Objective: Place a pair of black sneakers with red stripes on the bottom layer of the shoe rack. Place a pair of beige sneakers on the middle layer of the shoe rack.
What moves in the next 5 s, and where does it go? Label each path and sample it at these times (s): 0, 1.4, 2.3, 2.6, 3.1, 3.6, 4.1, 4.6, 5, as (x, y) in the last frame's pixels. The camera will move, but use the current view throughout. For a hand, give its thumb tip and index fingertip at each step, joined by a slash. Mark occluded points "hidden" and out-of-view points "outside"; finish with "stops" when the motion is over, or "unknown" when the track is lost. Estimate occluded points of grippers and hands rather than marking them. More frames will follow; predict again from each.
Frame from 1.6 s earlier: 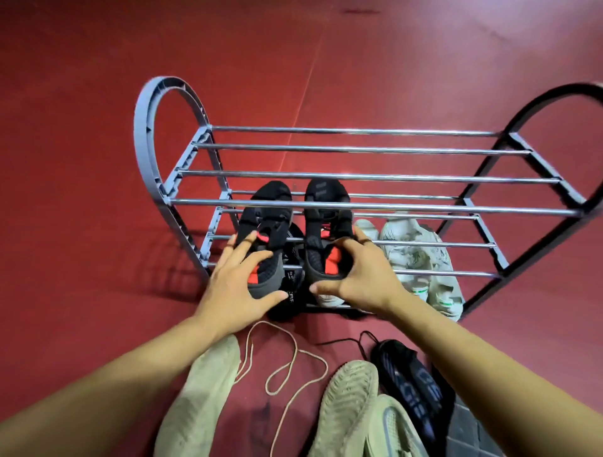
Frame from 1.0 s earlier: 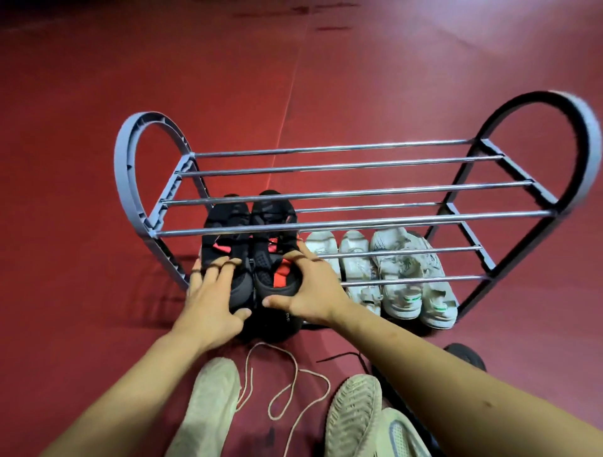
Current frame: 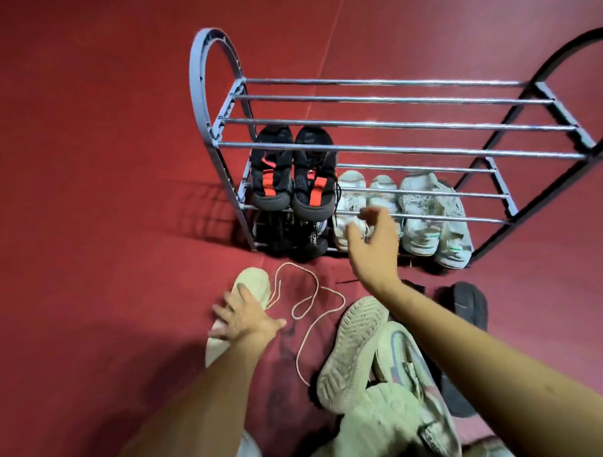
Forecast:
beige sneaker with lime accent: (236, 316) (274, 333) (305, 310) (341, 281) (387, 174) (381, 174) (368, 162) (365, 162) (361, 167)
beige sneaker with lime accent: (351, 353) (327, 331) (361, 322) (459, 292) (431, 178) (408, 170) (400, 169) stops
cream sneaker with pink and grey pattern: (377, 426) (377, 426) (377, 426) (377, 426) (377, 426) (377, 426) (377, 426) (377, 426) (394, 428)
left hand: (284, 322)/(241, 288) (266, 309)/(272, 303) (295, 306)/(299, 314) (342, 271)/(333, 281) (392, 165)/(371, 174) (400, 228)/(380, 185) (362, 208)/(363, 173) (364, 212)/(362, 184) (399, 441)/(383, 384)
right hand: (351, 226)/(359, 214) (336, 349)/(341, 329) (364, 309)/(381, 323) (483, 281)/(511, 291) (466, 171)/(467, 194) (420, 217)/(424, 182) (396, 215)/(416, 185) (398, 227)/(410, 182) (429, 244)/(422, 204)

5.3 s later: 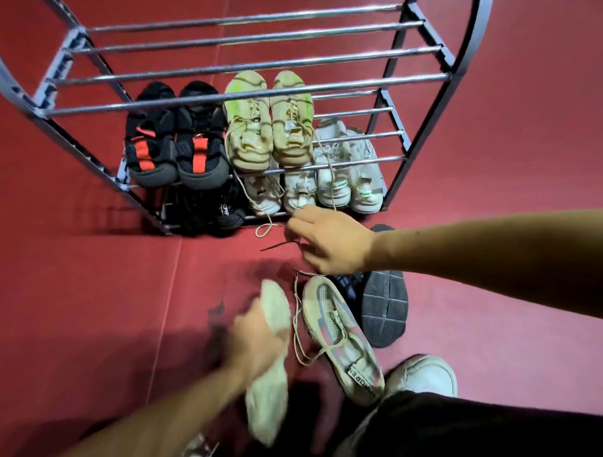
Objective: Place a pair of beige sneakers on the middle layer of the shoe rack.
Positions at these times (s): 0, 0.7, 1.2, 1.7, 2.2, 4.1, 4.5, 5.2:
cream sneaker with pink and grey pattern: (269, 363) (248, 295) (245, 295) (227, 294) (234, 300) (221, 292) (71, 120) (120, 61)
cream sneaker with pink and grey pattern: (341, 339) (336, 344) (316, 265) (307, 272) (293, 281) (274, 279) (250, 77) (188, 52)
left hand: (287, 327)/(263, 309) (253, 305)/(223, 303) (270, 321)/(237, 323) (204, 318)/(199, 317) (227, 267)/(245, 247) (241, 320)/(235, 309) (81, 158)/(75, 124) (107, 36)/(103, 81)
right hand: (309, 251)/(297, 238) (305, 299)/(300, 286) (337, 239)/(353, 237) (310, 235)/(308, 231) (302, 270)/(311, 276) (287, 263)/(322, 264) (294, 30)/(365, 66) (206, 48)/(226, 67)

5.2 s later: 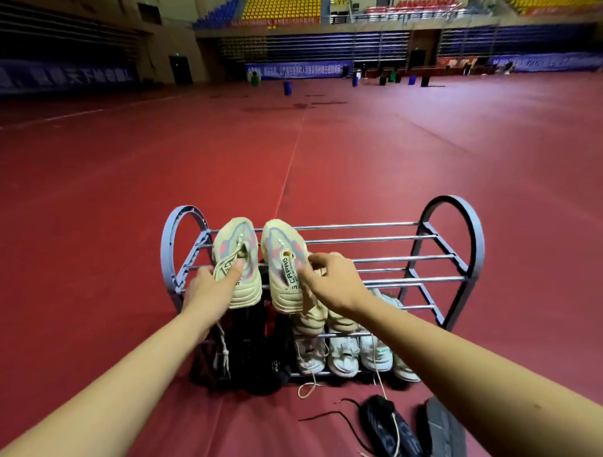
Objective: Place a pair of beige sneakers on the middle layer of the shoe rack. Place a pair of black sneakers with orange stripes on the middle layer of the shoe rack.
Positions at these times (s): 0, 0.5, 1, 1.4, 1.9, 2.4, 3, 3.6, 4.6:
cream sneaker with pink and grey pattern: (236, 262) (227, 264) (215, 254) (216, 252) (210, 253) stops
cream sneaker with pink and grey pattern: (285, 265) (270, 263) (256, 252) stops
black sneaker with blue lettering: (388, 429) (388, 429) (388, 429) (388, 429) (388, 429) (388, 429) outside outside outside
black sneaker with blue lettering: (443, 430) (443, 430) (443, 430) (443, 430) (443, 430) (432, 448) (438, 393) (435, 456) (416, 443)
left hand: (243, 258)/(222, 273) (246, 301)/(203, 262) (224, 289)/(211, 263) (225, 288)/(212, 260) (296, 410)/(300, 399) outside/(386, 446) outside outside outside
right hand: (299, 265)/(305, 271) (264, 311)/(277, 272) (242, 292)/(257, 269) (247, 288)/(256, 257) (401, 446)/(393, 433) outside outside/(430, 424) outside outside

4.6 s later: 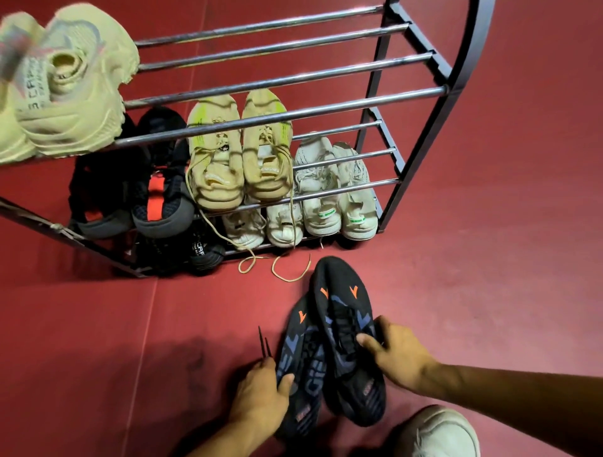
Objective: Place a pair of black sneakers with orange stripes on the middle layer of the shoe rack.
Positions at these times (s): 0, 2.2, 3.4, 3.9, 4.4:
black sneaker with blue lettering: (301, 369) hidden (221, 76) (232, 60) (235, 24)
black sneaker with blue lettering: (347, 339) hidden (313, 33) (330, 31) outside

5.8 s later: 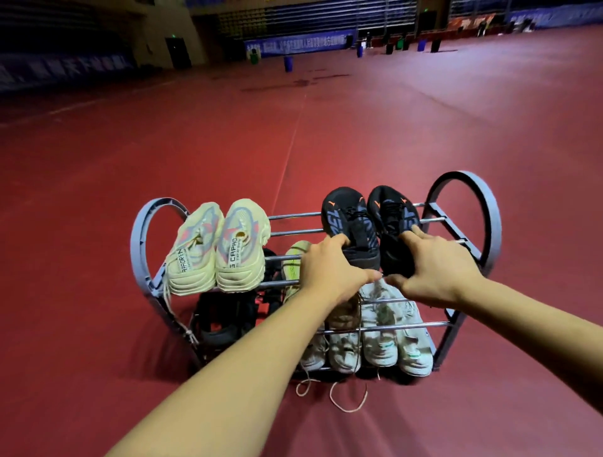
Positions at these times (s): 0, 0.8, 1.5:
black sneaker with blue lettering: (351, 228) (305, 231) (295, 233)
black sneaker with blue lettering: (397, 228) (348, 227) (340, 231)
left hand: (386, 269)/(354, 246) (335, 268)/(305, 255) (304, 275)/(283, 254)
right hand: (388, 277)/(403, 252) (338, 273)/(350, 244) (326, 275)/(337, 237)

